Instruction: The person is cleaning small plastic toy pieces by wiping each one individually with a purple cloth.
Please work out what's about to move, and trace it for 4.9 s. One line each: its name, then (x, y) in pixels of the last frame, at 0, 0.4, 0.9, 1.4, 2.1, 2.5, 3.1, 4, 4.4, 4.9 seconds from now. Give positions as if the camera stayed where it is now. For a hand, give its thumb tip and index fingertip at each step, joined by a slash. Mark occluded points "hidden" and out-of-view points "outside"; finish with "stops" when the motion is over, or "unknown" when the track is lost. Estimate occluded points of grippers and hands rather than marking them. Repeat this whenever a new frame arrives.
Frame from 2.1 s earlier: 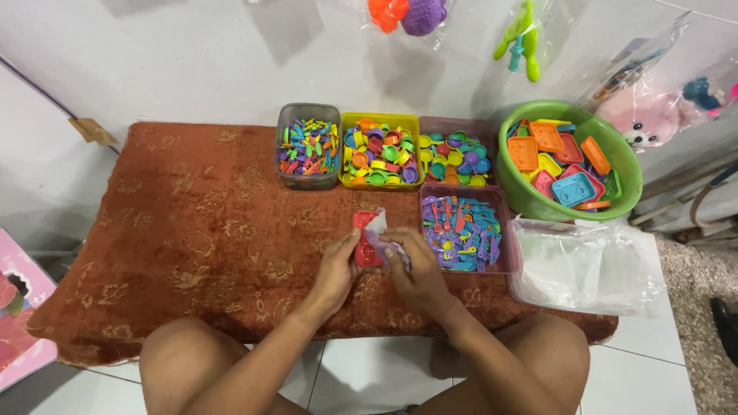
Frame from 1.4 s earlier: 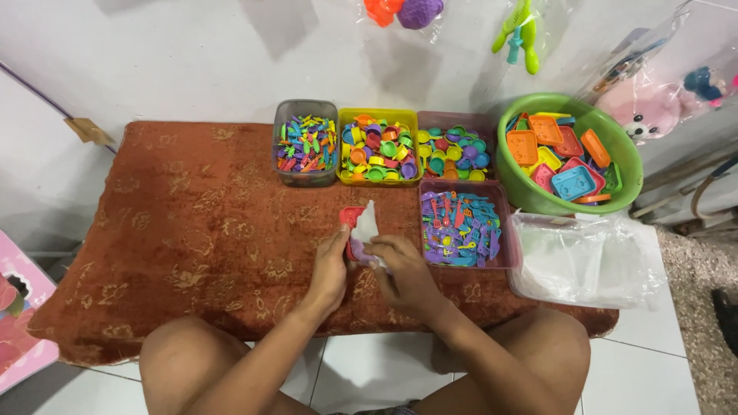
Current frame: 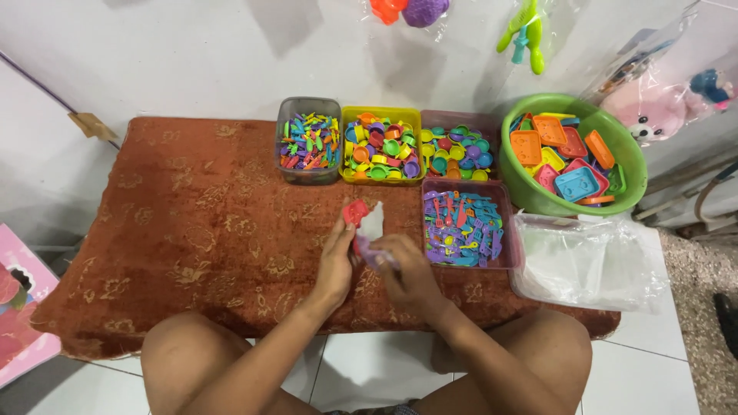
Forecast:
red plastic toy stove: (355, 221) (354, 221) (359, 223) (353, 222) (355, 224) (356, 225) (360, 241) (362, 248) (356, 244) (363, 247)
purple and white cloth: (371, 235) (364, 239) (390, 246) (369, 239) (398, 240) (369, 244) (379, 236) (375, 246) (381, 249) (396, 245)
left hand: (352, 221)/(352, 202) (350, 223)/(346, 202) (351, 222)/(355, 204) (344, 225)/(348, 207) (345, 217)/(353, 210) (347, 221)/(358, 217) (356, 225)/(371, 233) (356, 229)/(369, 233) (347, 222)/(362, 223) (351, 226)/(369, 226)
right hand: (381, 256)/(372, 249) (368, 267)/(360, 258) (405, 229)/(395, 225) (376, 259)/(369, 248) (423, 231)/(415, 226) (375, 268)/(366, 256) (381, 262)/(373, 250) (380, 268)/(372, 255) (394, 249)/(392, 232) (392, 250)/(397, 239)

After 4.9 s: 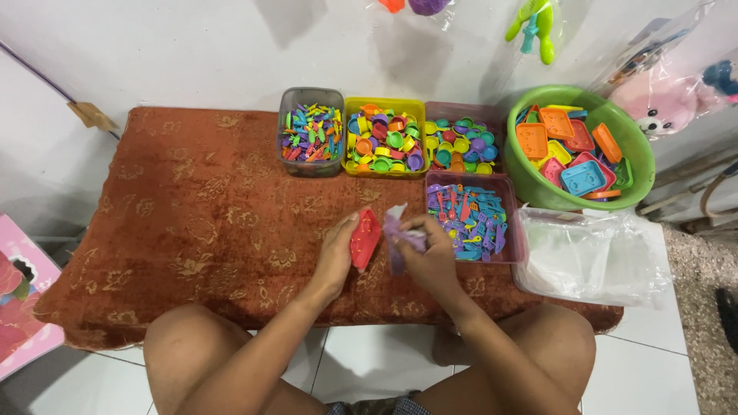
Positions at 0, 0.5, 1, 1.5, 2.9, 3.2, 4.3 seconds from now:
purple and white cloth: (398, 236) (383, 238) (378, 231) (390, 238) (384, 233) (391, 228) (383, 230)
left hand: (353, 217)/(371, 217) (356, 221)/(374, 211) (357, 229)/(371, 216) (357, 229)/(370, 217) (355, 219)/(370, 233) (346, 214)/(364, 215) (362, 231)/(378, 215)
right hand: (394, 242)/(398, 230) (391, 252)/(378, 241) (384, 252)/(376, 244) (394, 238)/(396, 227) (388, 243)/(386, 234) (393, 242)/(393, 235) (380, 243)/(379, 238)

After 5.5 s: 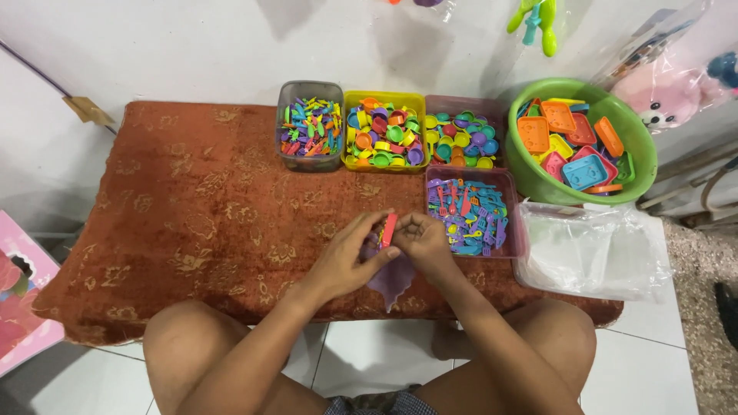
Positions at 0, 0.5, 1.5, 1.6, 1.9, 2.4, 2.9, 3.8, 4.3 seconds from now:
red plastic toy stove: (386, 232) (384, 224) (382, 238) (382, 240) (378, 235) (379, 251) (368, 246) (367, 237) (360, 238)
purple and white cloth: (392, 274) (396, 259) (400, 267) (401, 262) (402, 243) (397, 253) (381, 216) (376, 246) (377, 239)
left hand: (395, 254)/(392, 214) (392, 234)/(384, 221) (400, 260)/(393, 211) (401, 260)/(393, 213) (392, 238)/(390, 218) (384, 229)/(388, 232) (360, 216)/(378, 225) (362, 222)/(371, 210) (347, 215)/(374, 210)
right hand: (388, 234)/(392, 228) (386, 231)/(394, 227) (395, 230)/(398, 223) (396, 231)/(397, 223) (394, 233)/(396, 225) (391, 229)/(400, 230) (378, 237)/(375, 226) (377, 244)/(372, 236) (375, 245)/(370, 240)

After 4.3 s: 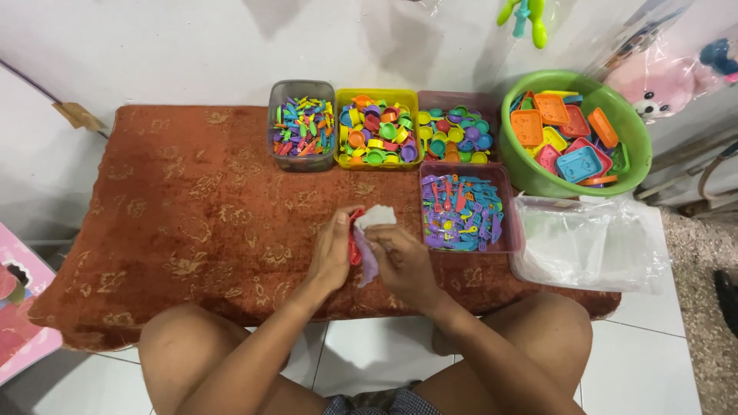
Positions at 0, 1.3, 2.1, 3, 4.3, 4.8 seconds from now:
purple and white cloth: (370, 239) (374, 230) (381, 246) (372, 233) (369, 258) (367, 266)
left hand: (340, 215)/(368, 210) (336, 209)/(375, 216) (339, 208)/(380, 224) (331, 210)/(372, 214) (335, 212)/(368, 200) (335, 213)/(366, 200)
right hand: (369, 245)/(363, 239) (363, 249)/(354, 246) (388, 231)/(385, 224) (374, 243)/(371, 239) (370, 247)/(362, 241) (373, 248)/(366, 243)

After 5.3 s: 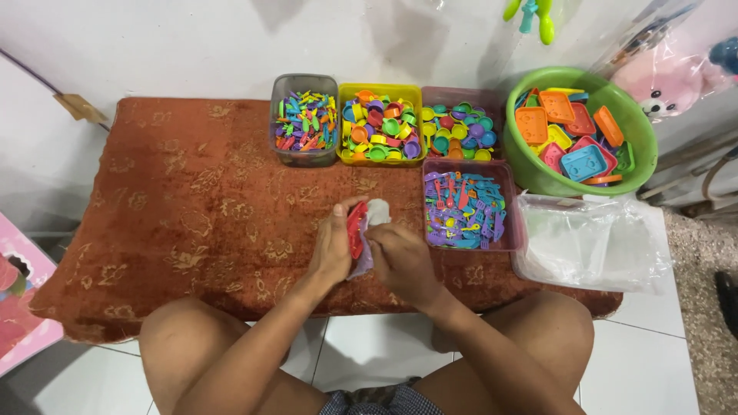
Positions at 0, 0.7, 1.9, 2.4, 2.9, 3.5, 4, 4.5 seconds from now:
red plastic toy stove: (356, 229) (361, 233) (359, 230) (359, 232) (354, 222) (369, 238) (376, 244) (363, 227)
purple and white cloth: (369, 234) (374, 244) (376, 255) (373, 256) (392, 238) (389, 249) (393, 243) (378, 208)
left hand: (337, 207)/(371, 197) (344, 213)/(375, 198) (340, 211)/(369, 197) (344, 215)/(372, 198) (331, 204)/(357, 187) (358, 221)/(379, 204) (374, 225)/(381, 217) (397, 253)/(367, 201)
right hand: (370, 239)/(363, 236) (378, 237)/(369, 234) (387, 231)/(386, 222) (372, 238)/(373, 228) (401, 218)/(403, 210) (381, 231)/(386, 225) (382, 221)/(385, 216) (389, 229)/(388, 226)

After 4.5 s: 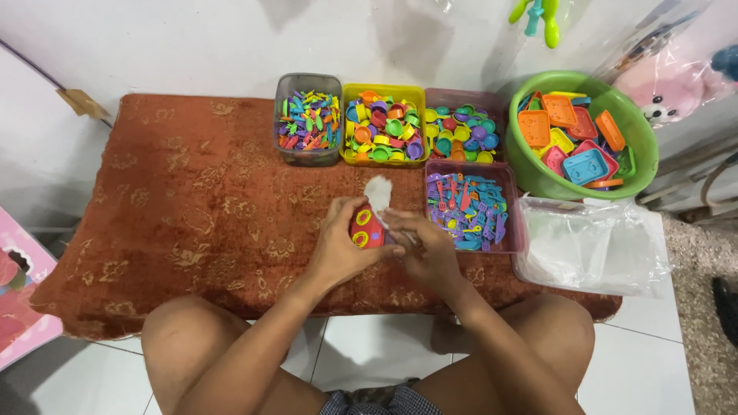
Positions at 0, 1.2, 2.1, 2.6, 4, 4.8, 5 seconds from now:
red plastic toy stove: (366, 227) (342, 230) (349, 229) (343, 218) (350, 233) (352, 233) (359, 237)
purple and white cloth: (382, 207) (366, 224) (376, 219) (367, 227) (366, 238) (370, 230) (376, 242)
left hand: (400, 253)/(370, 201) (320, 198)/(347, 191) (348, 226)/(354, 185) (331, 210)/(346, 188) (325, 205)/(353, 192) (326, 201)/(358, 193) (340, 206)/(366, 199)
right hand: (392, 229)/(391, 226) (364, 247)/(346, 230) (371, 242)/(358, 223) (366, 256)/(343, 243) (375, 238)/(362, 215) (376, 241)/(360, 220) (384, 229)/(368, 214)

